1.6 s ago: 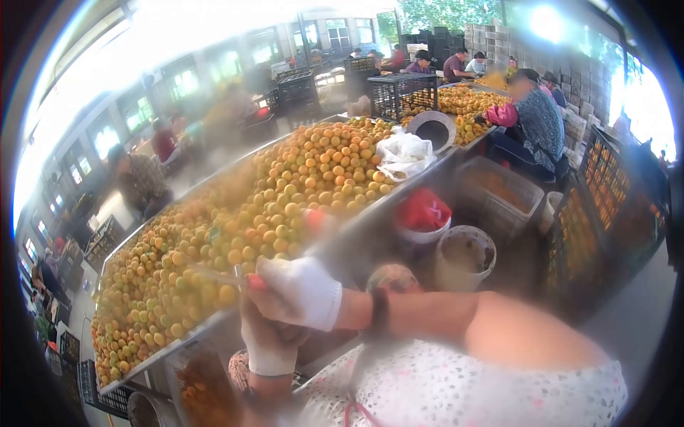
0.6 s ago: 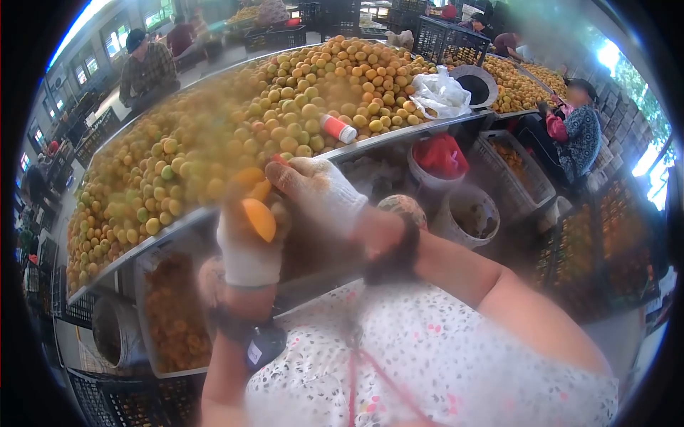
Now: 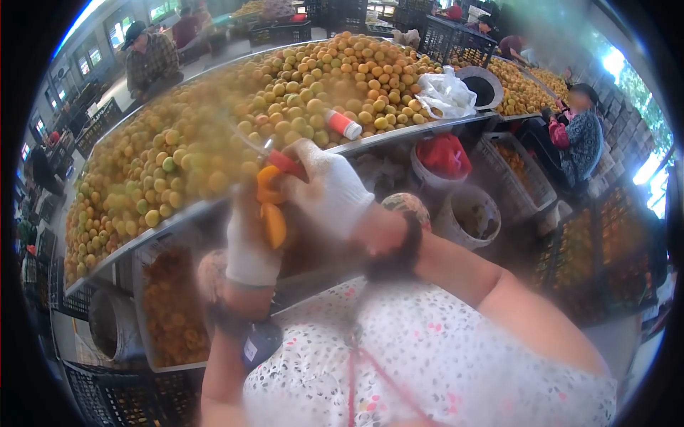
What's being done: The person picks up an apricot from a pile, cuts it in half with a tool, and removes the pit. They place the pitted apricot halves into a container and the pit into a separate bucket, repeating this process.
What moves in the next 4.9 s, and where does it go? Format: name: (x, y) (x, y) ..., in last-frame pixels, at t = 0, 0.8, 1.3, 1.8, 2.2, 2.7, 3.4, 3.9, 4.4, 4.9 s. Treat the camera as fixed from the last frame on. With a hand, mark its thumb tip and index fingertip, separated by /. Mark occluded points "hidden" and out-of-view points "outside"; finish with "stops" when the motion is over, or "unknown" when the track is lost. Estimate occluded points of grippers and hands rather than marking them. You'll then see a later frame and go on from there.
red-handled pitting knife: (276, 157) (282, 151) (274, 165) (276, 166) (360, 122) (376, 157) (380, 153) (369, 155) (371, 153) (383, 153)
apricot: (271, 205) (264, 198) (265, 215) (269, 216) (263, 215) (268, 217) (281, 213) (305, 172) (306, 181) (226, 212)
left hand: (233, 175)/(271, 181) (214, 194)/(242, 177) (225, 195)/(266, 199) (259, 198)/(278, 174) (265, 219)/(265, 169) (271, 220)/(271, 178) (289, 218)/(296, 183) (311, 179)/(311, 157) (299, 158)/(308, 166) (226, 200)/(224, 201)
right hand: (276, 180)/(288, 171) (274, 183)/(283, 183) (265, 195)/(265, 186) (278, 192)/(284, 181) (314, 149)/(307, 149) (308, 152)/(308, 186) (318, 181)/(334, 181) (343, 142)/(338, 152) (346, 141)/(344, 152) (358, 141)/(356, 154)

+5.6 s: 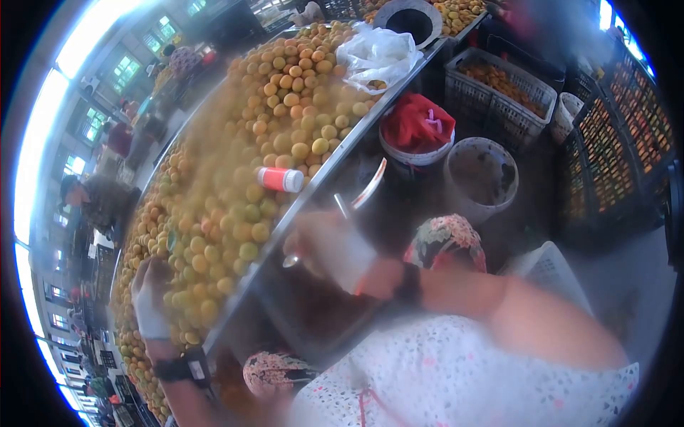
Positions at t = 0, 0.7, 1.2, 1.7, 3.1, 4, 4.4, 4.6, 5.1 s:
red-handled pitting knife: (340, 216) (365, 164) (369, 173) (332, 230) (226, 364) (192, 407) (203, 422) outside (214, 422)
apricot: hidden hidden hidden (247, 252) (217, 389) outside outside outside outside
left hand: (153, 268)/(158, 259) (315, 108)/(308, 102) (287, 120)/(281, 115) (251, 264)/(249, 233) (228, 392)/(190, 377) outside outside outside outside/(162, 418)
right hand: (298, 230)/(294, 244) (332, 160)/(329, 177) (338, 165)/(333, 187) (323, 236)/(335, 241) (234, 374)/(231, 370) (200, 405)/(224, 419) outside outside outside/(223, 420)

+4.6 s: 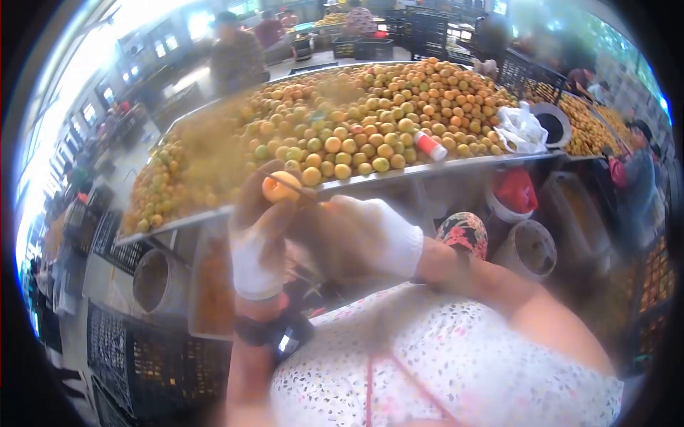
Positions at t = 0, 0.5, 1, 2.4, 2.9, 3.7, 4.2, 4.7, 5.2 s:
red-handled pitting knife: (318, 201) (339, 195) (359, 190) (428, 166) (433, 154) (427, 154) (422, 152) (412, 167) (393, 163)
apricot: (280, 187) (302, 169) (336, 153) (384, 160) (414, 173) (412, 174) (402, 180) (397, 193) (245, 230)
left hand: (282, 203)/(280, 164) (306, 182)/(298, 150) (306, 152)/(333, 144) (376, 156)/(384, 160) (423, 173)/(415, 159) (418, 181)/(417, 186) (398, 182)/(402, 187) (396, 194)/(397, 203) (240, 232)/(242, 235)
right hand: (320, 222)/(317, 221) (346, 206)/(346, 201) (358, 198)/(363, 186) (418, 173)/(427, 167) (430, 157)/(425, 161) (423, 158)/(421, 161) (418, 171)/(419, 161) (406, 185)/(403, 179) (390, 180)/(385, 180)

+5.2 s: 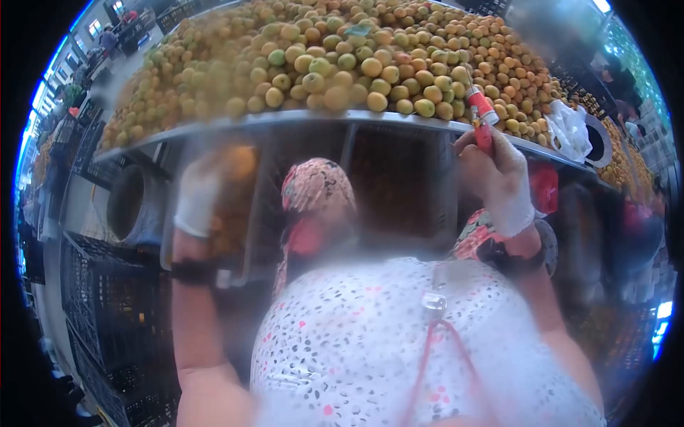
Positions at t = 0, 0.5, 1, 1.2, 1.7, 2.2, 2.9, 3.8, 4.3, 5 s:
red-handled pitting knife: (481, 130) (456, 135) (493, 149) (494, 154) (500, 154) (520, 148) (522, 144) (521, 150) (505, 148) (522, 160)
apricot: hidden hidden hidden hidden (394, 49) (484, 92) (524, 129) (535, 110) (521, 113) (533, 122)
left hand: (232, 165)/(234, 167) (182, 148)/(192, 149) (414, 52)/(412, 58) (418, 46)/(419, 46) (392, 43)/(396, 45) (491, 106)/(486, 87) (528, 144)/(527, 127) (541, 119)/(536, 103) (531, 108)/(518, 110) (544, 125)/(528, 111)
right hand: (471, 150)/(461, 147) (454, 150)/(451, 136) (490, 165)/(490, 157) (492, 164)/(491, 158) (497, 160)/(493, 156) (521, 157)/(517, 152) (529, 156)/(506, 152) (529, 165)/(511, 166) (512, 157)/(492, 151) (526, 168)/(513, 168)

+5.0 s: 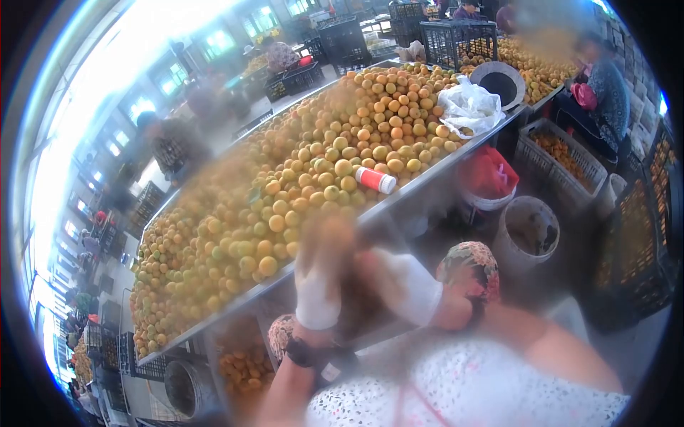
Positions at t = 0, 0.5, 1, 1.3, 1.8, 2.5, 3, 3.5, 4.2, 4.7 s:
apricot: (335, 233) (334, 238) (333, 239) (333, 241) (332, 239) (333, 245) (337, 248) (340, 247) (347, 248) (347, 248)
left hand: (331, 238)/(337, 215) (341, 252)/(347, 234) (318, 247)/(344, 249) (304, 247)/(338, 245) (314, 244)/(341, 241) (315, 252)/(340, 252) (320, 251)/(342, 252) (322, 250)/(344, 248) stops

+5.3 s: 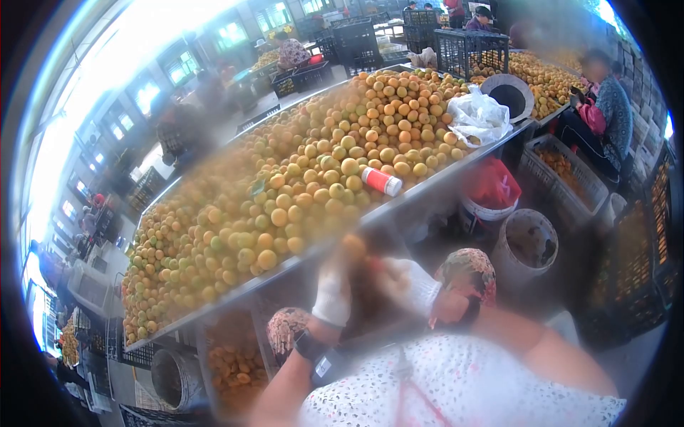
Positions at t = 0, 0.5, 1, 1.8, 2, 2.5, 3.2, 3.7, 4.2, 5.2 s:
red-handled pitting knife: (373, 263) (373, 262) (371, 261) (366, 266) (356, 269) (335, 277) (336, 248) (345, 245) (331, 233) (321, 220)
apricot: (353, 247) (354, 247) (353, 246) (345, 249) (335, 254) (309, 259) (326, 263) (316, 264) (327, 262) hidden
left hand: (334, 245)/(355, 250) (336, 245)/(355, 249) (335, 243)/(355, 247) (326, 249)/(347, 250) (311, 252)/(333, 251) (292, 264)/(316, 256) (325, 270)/(327, 248) (309, 274)/(317, 237) (332, 262)/(327, 237) (310, 242)/(327, 249)
right hand: (371, 275)/(370, 272) (371, 276)/(368, 273) (370, 274)/(368, 273) (362, 279)/(360, 276) (354, 281)/(351, 278) (331, 302)/(337, 296) (330, 264)/(336, 258) (338, 259)/(349, 258) (323, 245)/(327, 248) (325, 237)/(326, 237)

